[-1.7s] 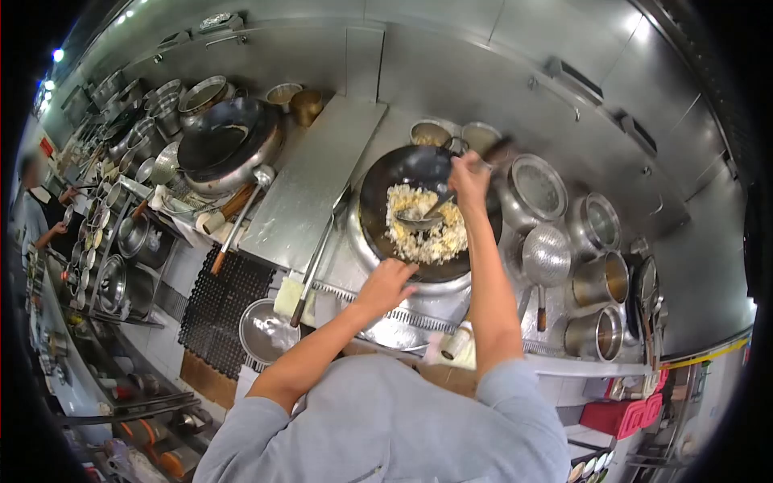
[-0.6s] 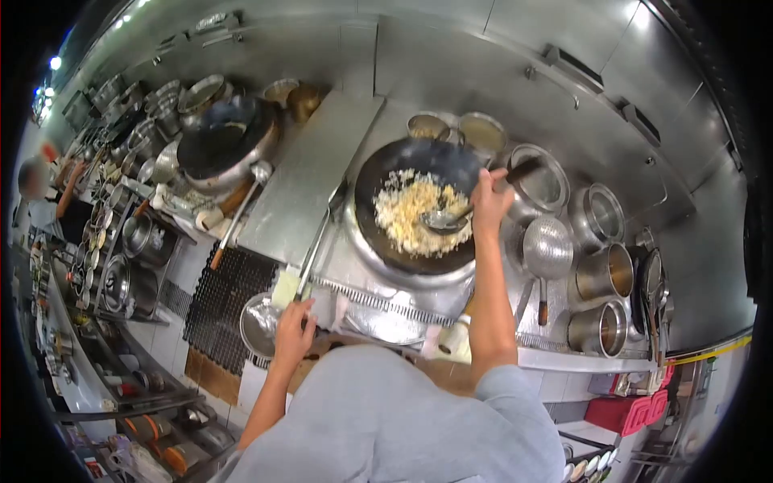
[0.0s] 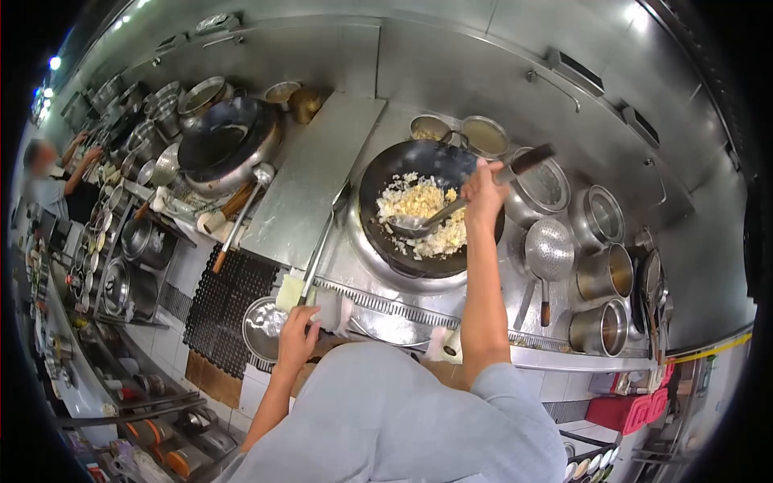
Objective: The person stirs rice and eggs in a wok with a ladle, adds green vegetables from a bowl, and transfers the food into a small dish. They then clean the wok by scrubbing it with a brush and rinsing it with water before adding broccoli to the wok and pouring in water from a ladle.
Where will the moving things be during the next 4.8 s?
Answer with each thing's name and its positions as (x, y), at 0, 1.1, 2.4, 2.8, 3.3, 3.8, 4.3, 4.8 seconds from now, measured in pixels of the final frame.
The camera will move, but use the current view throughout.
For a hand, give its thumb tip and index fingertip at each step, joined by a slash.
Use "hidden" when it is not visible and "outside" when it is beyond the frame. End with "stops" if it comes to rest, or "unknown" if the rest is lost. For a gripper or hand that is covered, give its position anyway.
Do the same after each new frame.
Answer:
black wok: (429, 209) (429, 209) (433, 205) (435, 205) (439, 208) (424, 220) (408, 230) (405, 237)
long steel ladle with dark wooden handle: (459, 203) (485, 200) (441, 173) (466, 175) (466, 201) (453, 224) (462, 220) (492, 255)
gray cloth: (326, 309) (329, 308) (392, 273) (400, 274) (396, 273) (397, 276) (371, 297) (355, 308)
left hand: (318, 323)/(317, 312) (333, 306)/(315, 295) (385, 260)/(397, 263) (403, 261)/(405, 263) (399, 261)/(402, 263) (395, 273)/(393, 267) (372, 291)/(372, 283) (365, 296)/(359, 281)
right hand: (479, 160)/(486, 174) (481, 169)/(487, 185) (442, 134)/(449, 147) (464, 146)/(469, 160) (480, 176)/(486, 191) (476, 190)/(478, 206) (480, 199)/(487, 214) (518, 255)/(524, 254)

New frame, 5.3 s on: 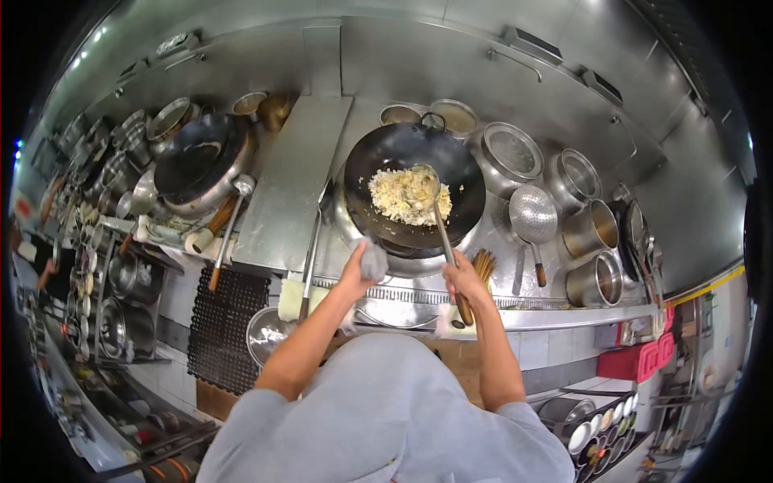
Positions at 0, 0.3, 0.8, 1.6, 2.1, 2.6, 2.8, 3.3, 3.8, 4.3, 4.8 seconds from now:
long steel ladle with dark wooden handle: (443, 238) (445, 236) (435, 236) (457, 247) (457, 245) (449, 236) (447, 202) (439, 149) (431, 143) (474, 173) (439, 188)
gray cloth: (373, 262) (317, 294) (296, 306) (394, 256) (388, 256) (381, 257) (380, 254) (288, 358) (359, 284) (389, 255) (386, 263)
fried rice and eggs: (408, 196) (408, 197) (410, 201) (425, 211) (409, 209) (394, 192) (406, 189) (412, 184) (415, 193) (427, 192) (405, 205)
left hand: (362, 243)/(374, 247) (309, 282)/(323, 276) (286, 299)/(297, 291) (396, 248)/(392, 244) (387, 254)/(387, 249) (379, 252)/(374, 246) (379, 241)/(376, 240) (280, 351)/(287, 342) (344, 271)/(359, 270) (392, 244)/(394, 246) (385, 269)/(380, 260)
right hand: (444, 267)/(447, 253) (453, 281)/(460, 251) (443, 267)/(447, 249) (501, 295)/(493, 266) (503, 293)/(493, 263) (481, 271)/(471, 254) (456, 192)/(461, 190) (444, 109)/(448, 119) (423, 107)/(428, 114) (487, 149)/(491, 161) (456, 157)/(460, 171)

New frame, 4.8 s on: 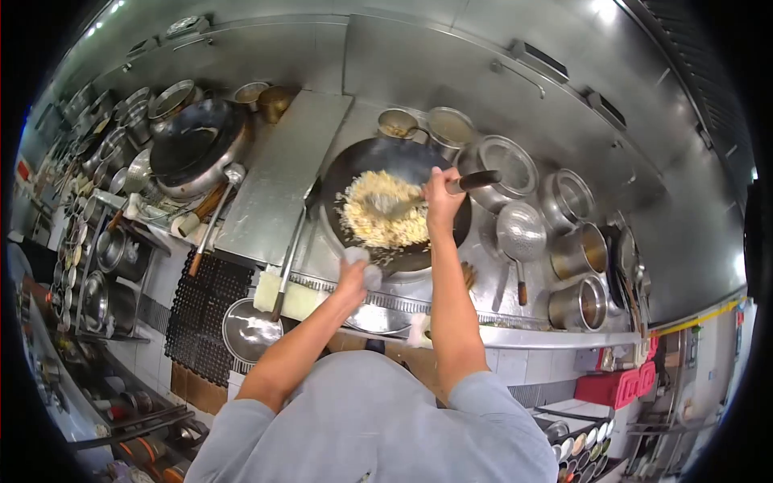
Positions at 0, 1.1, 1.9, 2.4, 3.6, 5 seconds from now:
black wok: (397, 205) (388, 211) (400, 191) (400, 191) (400, 192) (407, 191)
long steel ladle with dark wooden handle: (420, 197) (446, 225) (418, 173) (415, 158) (421, 180) (449, 179)
gray cloth: (364, 267) (360, 266) (346, 268) (261, 341) (366, 257) (364, 260)
fried rice and eggs: (386, 210) (380, 224) (394, 203) (396, 199) (394, 196) (403, 194)
left hand: (361, 273)/(358, 263) (357, 262)/(355, 257) (338, 255)/(344, 256) (250, 332)/(260, 325) (354, 239)/(362, 244) (369, 243)/(373, 245)
right hand: (441, 166)/(444, 181) (471, 184)/(478, 198) (424, 128)/(434, 136) (419, 116)/(425, 126) (442, 137)/(449, 149) (465, 152)/(469, 166)

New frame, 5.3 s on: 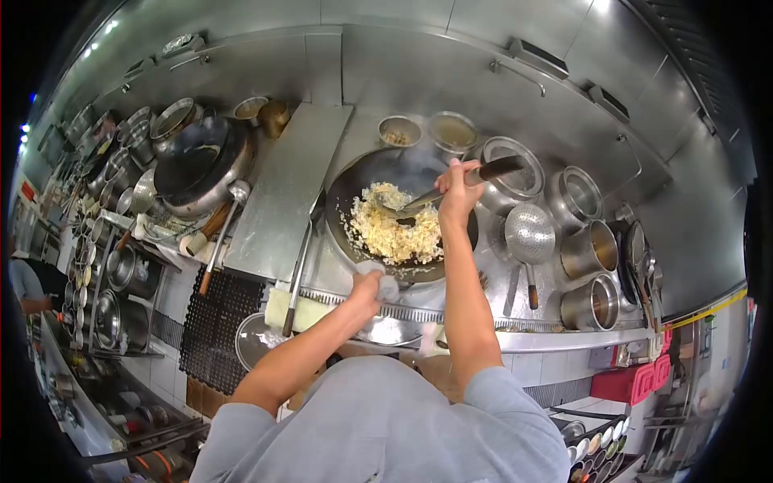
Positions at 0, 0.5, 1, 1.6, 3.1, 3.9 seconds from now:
black wok: (401, 215) (396, 221) (379, 254) (397, 222) (403, 205) (391, 231)
long steel ladle with dark wooden handle: (435, 194) (417, 234) (455, 224) (454, 245) (408, 228) (424, 247)
gray cloth: (379, 280) (373, 282) (350, 336) (374, 282) (377, 266) (366, 310)
left hand: (382, 270)/(380, 264) (374, 284)/(369, 276) (359, 312)/(359, 305) (373, 282)/(371, 276) (377, 252)/(382, 256) (372, 295)/(373, 286)
right hand: (450, 161)/(454, 175) (438, 201)/(444, 215) (483, 199)/(488, 214) (488, 212)/(491, 226) (409, 260)/(416, 238) (456, 296)/(448, 265)

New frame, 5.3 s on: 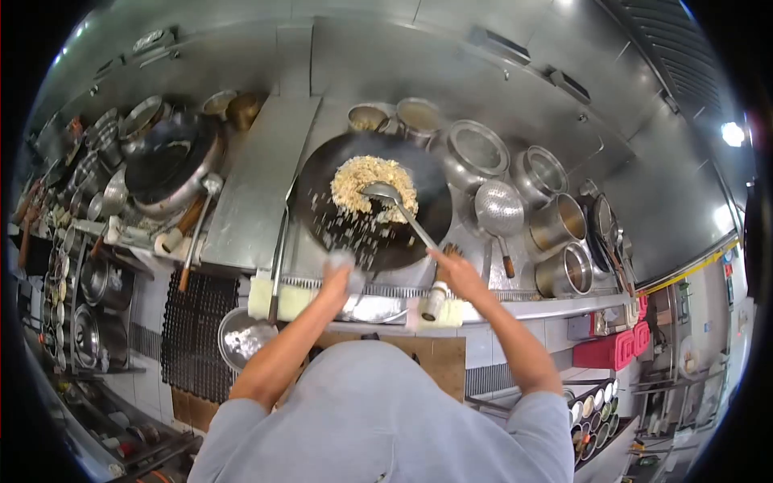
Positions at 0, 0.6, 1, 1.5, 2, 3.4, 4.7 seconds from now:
black wok: (373, 203) (381, 186) (381, 186) (381, 186) (381, 186) (381, 186) (365, 213)
long steel ladle with dark wooden handle: (419, 231) (419, 162) (394, 143) (416, 147) (448, 180) (385, 136) (415, 168)
gray cloth: (347, 270) (308, 285) (276, 417) (282, 404) (283, 392) hidden (341, 300)
left hand: (349, 267)/(348, 260) (306, 271)/(310, 269) (290, 413)/(276, 409) (292, 408)/(279, 407) (292, 389)/(287, 387) (326, 244)/(341, 249) (349, 273)/(346, 264)
right hand: (447, 276)/(436, 252) (417, 121)/(424, 134) (394, 99)/(397, 106) (413, 110)/(416, 119) (452, 146)/(457, 160) (384, 93)/(392, 102) (442, 137)/(447, 153)

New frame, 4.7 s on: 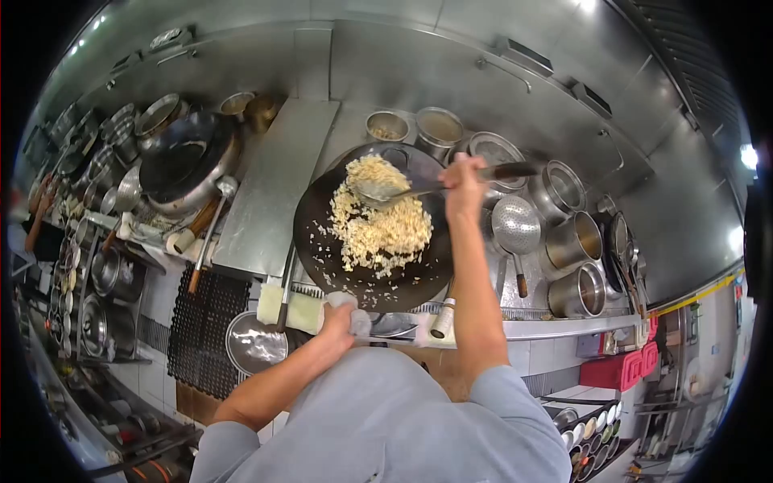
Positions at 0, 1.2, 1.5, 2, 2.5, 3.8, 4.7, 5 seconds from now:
black wok: (379, 228) (381, 223) (395, 197) (397, 196) (397, 196) (394, 204) (401, 222) (394, 227)
long steel ladle with dark wooden handle: (432, 187) (451, 234) (412, 242) (427, 244) (415, 231) (427, 264) (448, 248) (442, 267)
gray cloth: (350, 314) (348, 301) (368, 257) (302, 305) (294, 321) (369, 262) (357, 309) (362, 304)
fried rice and eggs: (380, 217) (383, 198) (391, 201) (393, 204) (393, 206) (389, 211) (401, 202) (389, 230)
left hand: (360, 288)/(358, 279) (355, 285)/(353, 274) (367, 246)/(366, 244) (294, 292)/(305, 288) (290, 312)/(295, 306) (372, 256)/(368, 251) (365, 302)/(360, 287) (368, 302)/(359, 289)
right hand: (461, 156)/(466, 173) (470, 243)/(470, 238) (416, 263)/(410, 261) (436, 287)/(441, 265) (417, 255)/(423, 234) (469, 311)/(457, 277) (478, 303)/(474, 273) (447, 338)/(457, 312)

